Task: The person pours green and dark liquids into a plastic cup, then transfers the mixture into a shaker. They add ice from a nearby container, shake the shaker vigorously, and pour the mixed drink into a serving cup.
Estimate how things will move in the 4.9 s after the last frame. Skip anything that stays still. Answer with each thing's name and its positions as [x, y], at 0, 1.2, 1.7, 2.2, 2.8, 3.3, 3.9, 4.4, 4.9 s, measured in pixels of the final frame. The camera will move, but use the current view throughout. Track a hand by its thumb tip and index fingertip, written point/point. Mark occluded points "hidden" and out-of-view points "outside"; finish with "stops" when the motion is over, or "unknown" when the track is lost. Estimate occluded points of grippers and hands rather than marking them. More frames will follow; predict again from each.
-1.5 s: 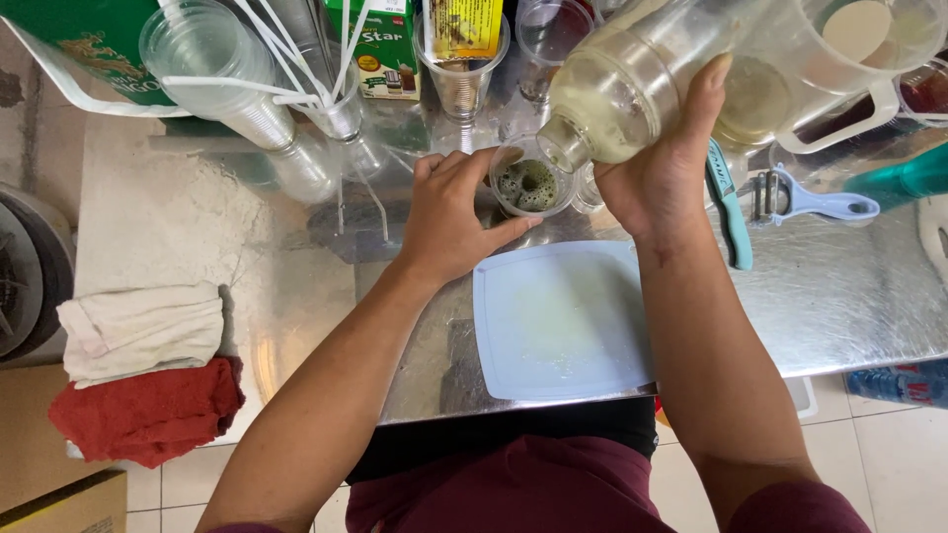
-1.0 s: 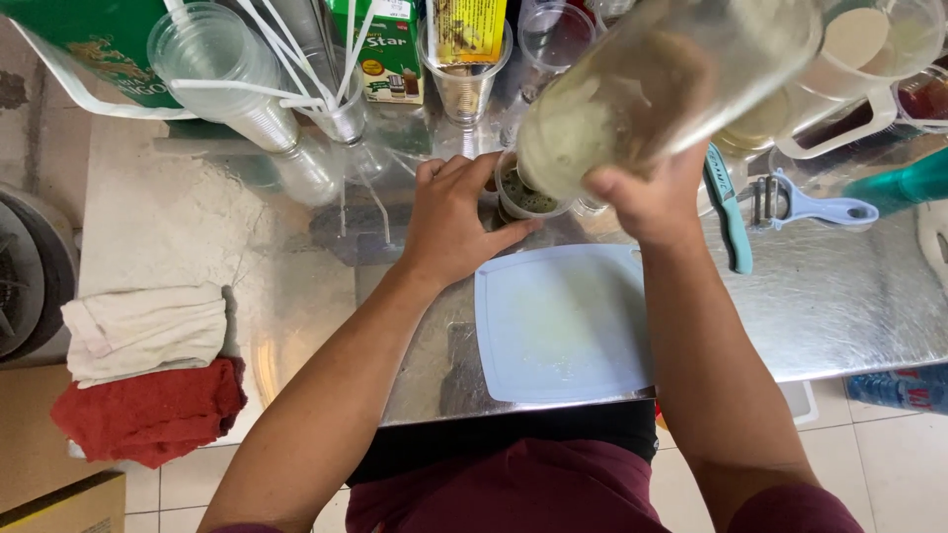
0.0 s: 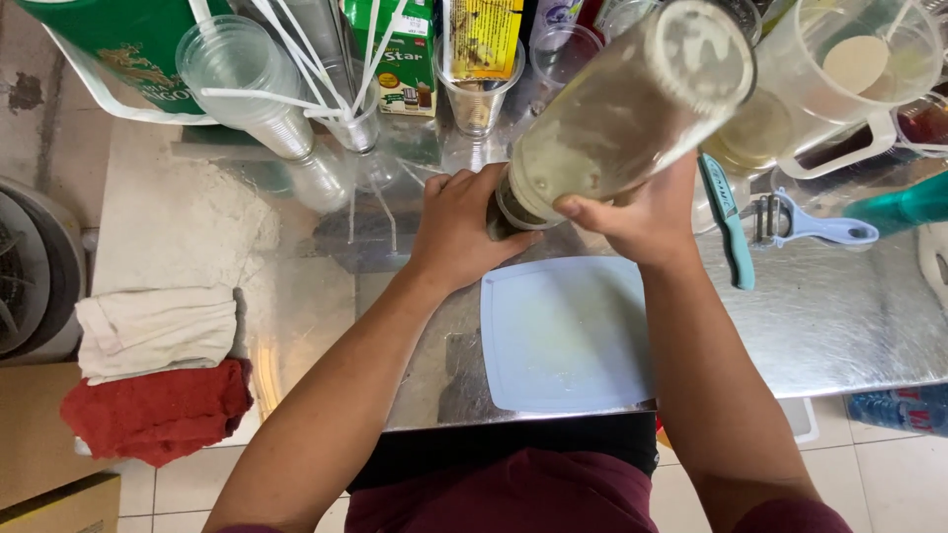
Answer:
clear plastic shaker body: [652, 96] [669, 77] [663, 68] [659, 69] [670, 67] [670, 68] [514, 102] [489, 62] [500, 67]
left hand: [536, 240]/[516, 176] [540, 242]/[518, 177] [540, 243]/[517, 175] [538, 243]/[517, 182] [538, 247]/[515, 173] [546, 267]/[512, 134] [575, 188]/[500, 40] [557, 97]/[487, 6] [564, 116]/outside
right hand: [557, 194]/[609, 85] [601, 174]/[647, 48] [604, 154]/[647, 52] [612, 144]/[645, 52] [638, 154]/[668, 38] [612, 181]/[677, 36] [517, 235]/[593, 46] [499, 208]/[546, 99] [499, 213]/[553, 82]

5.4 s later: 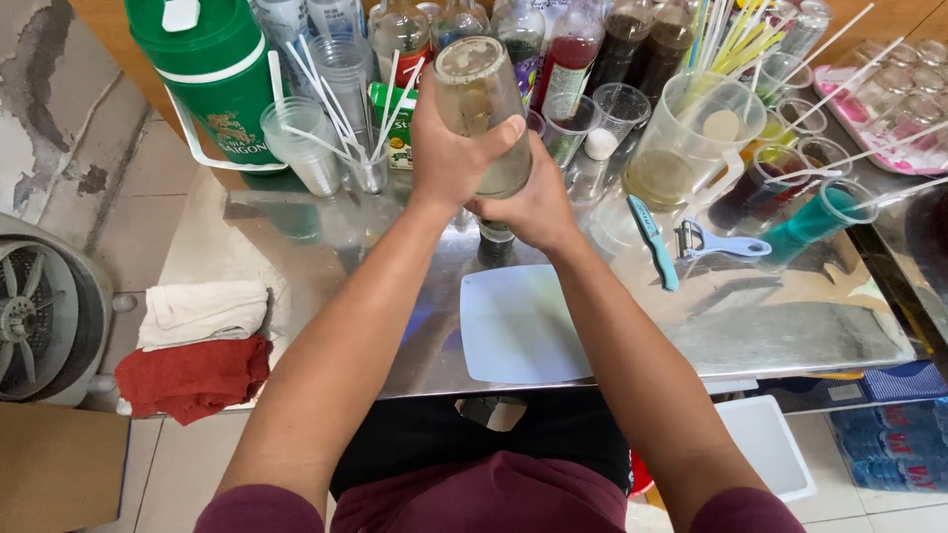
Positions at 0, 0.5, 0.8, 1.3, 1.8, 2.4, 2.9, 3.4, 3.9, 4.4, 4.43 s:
clear plastic shaker body: [480, 104] [482, 101] [480, 95] [467, 102] [485, 94] [497, 98] [473, 101] [436, 95] [413, 160] [388, 234] [387, 233]
left hand: [518, 118]/[475, 68] [527, 106]/[463, 60] [515, 114]/[484, 52] [519, 94]/[450, 73] [526, 100]/[483, 67] [530, 123]/[499, 58] [522, 96]/[452, 58] [439, 59]/[409, 45] [358, 158]/[409, 146] [343, 250]/[403, 226] [342, 250]/[404, 225]
right hand: [470, 198]/[495, 138] [473, 194]/[510, 131] [471, 197]/[494, 127] [467, 192]/[509, 131] [467, 192]/[502, 138] [470, 195]/[507, 143] [463, 192]/[525, 124] [465, 201]/[528, 128] [476, 211]/[535, 128] [476, 217]/[523, 129] [477, 217]/[523, 129]

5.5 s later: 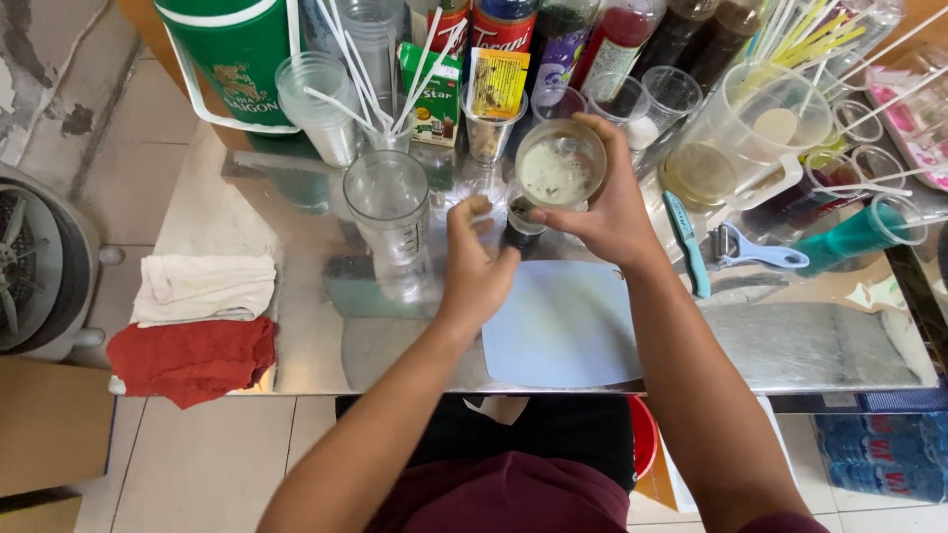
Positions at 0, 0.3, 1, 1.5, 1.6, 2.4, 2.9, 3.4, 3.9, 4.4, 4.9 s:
clear domed shaker strainer lid: [560, 164] [562, 168] [534, 173] [534, 171] [535, 169] [548, 162] [556, 147] [556, 156] [545, 165] [549, 159] [573, 136]
left hand: [513, 254]/[485, 202] [553, 234]/[520, 186] [537, 218]/[511, 163] [541, 213]/[509, 162] [543, 213]/[509, 160] [549, 221]/[518, 164] [552, 214]/[518, 157] [553, 221]/[519, 159] [549, 216]/[518, 159] [550, 216]/[520, 163] [550, 225]/[529, 159]
right hand: [529, 212]/[583, 113] [541, 211]/[579, 116] [575, 207]/[508, 149] [574, 201]/[496, 156] [574, 202]/[497, 154] [567, 185]/[508, 152] [567, 179]/[541, 113] [574, 166]/[527, 144] [579, 169]/[510, 149] [575, 189]/[518, 141] [574, 182]/[571, 90]

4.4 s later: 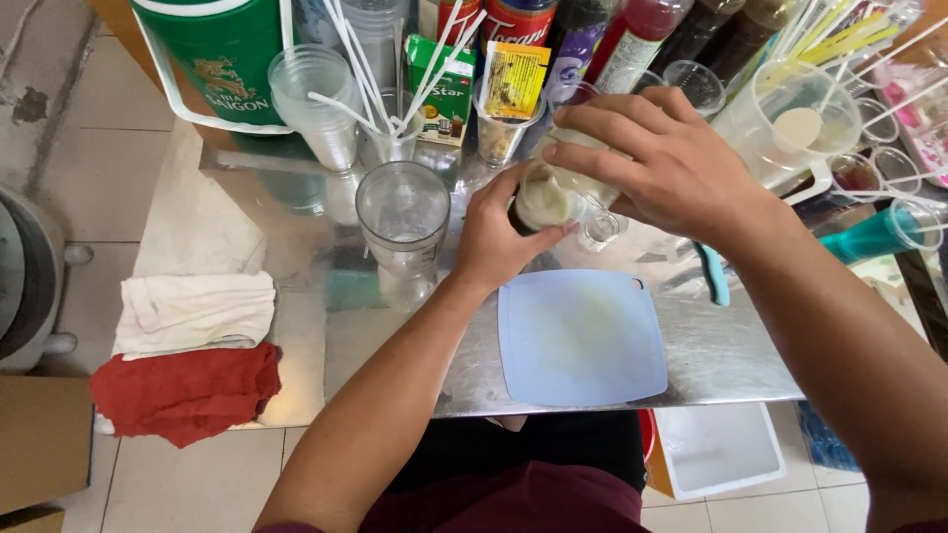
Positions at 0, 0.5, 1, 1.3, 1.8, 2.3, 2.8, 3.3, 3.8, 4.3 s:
clear domed shaker strainer lid: [579, 167] [612, 146] [595, 177] [585, 169] [602, 174] [586, 190] [584, 190] [573, 184] [559, 175] [535, 186]
left hand: [578, 228]/[545, 169] [581, 240]/[556, 167] [581, 241]/[553, 167] [582, 246]/[554, 175] [582, 237]/[552, 166] [580, 240]/[551, 171] [584, 259]/[550, 166] [517, 189]/[546, 153] [533, 205]/[529, 153] [525, 210]/[513, 151]
right hand: [603, 198]/[551, 150] [607, 193]/[616, 97] [620, 213]/[567, 135] [611, 200]/[564, 128] [621, 224]/[586, 123] [608, 203]/[582, 162] [597, 219]/[580, 152] [589, 204]/[564, 153] [591, 142]/[558, 160] [615, 140]/[578, 148]

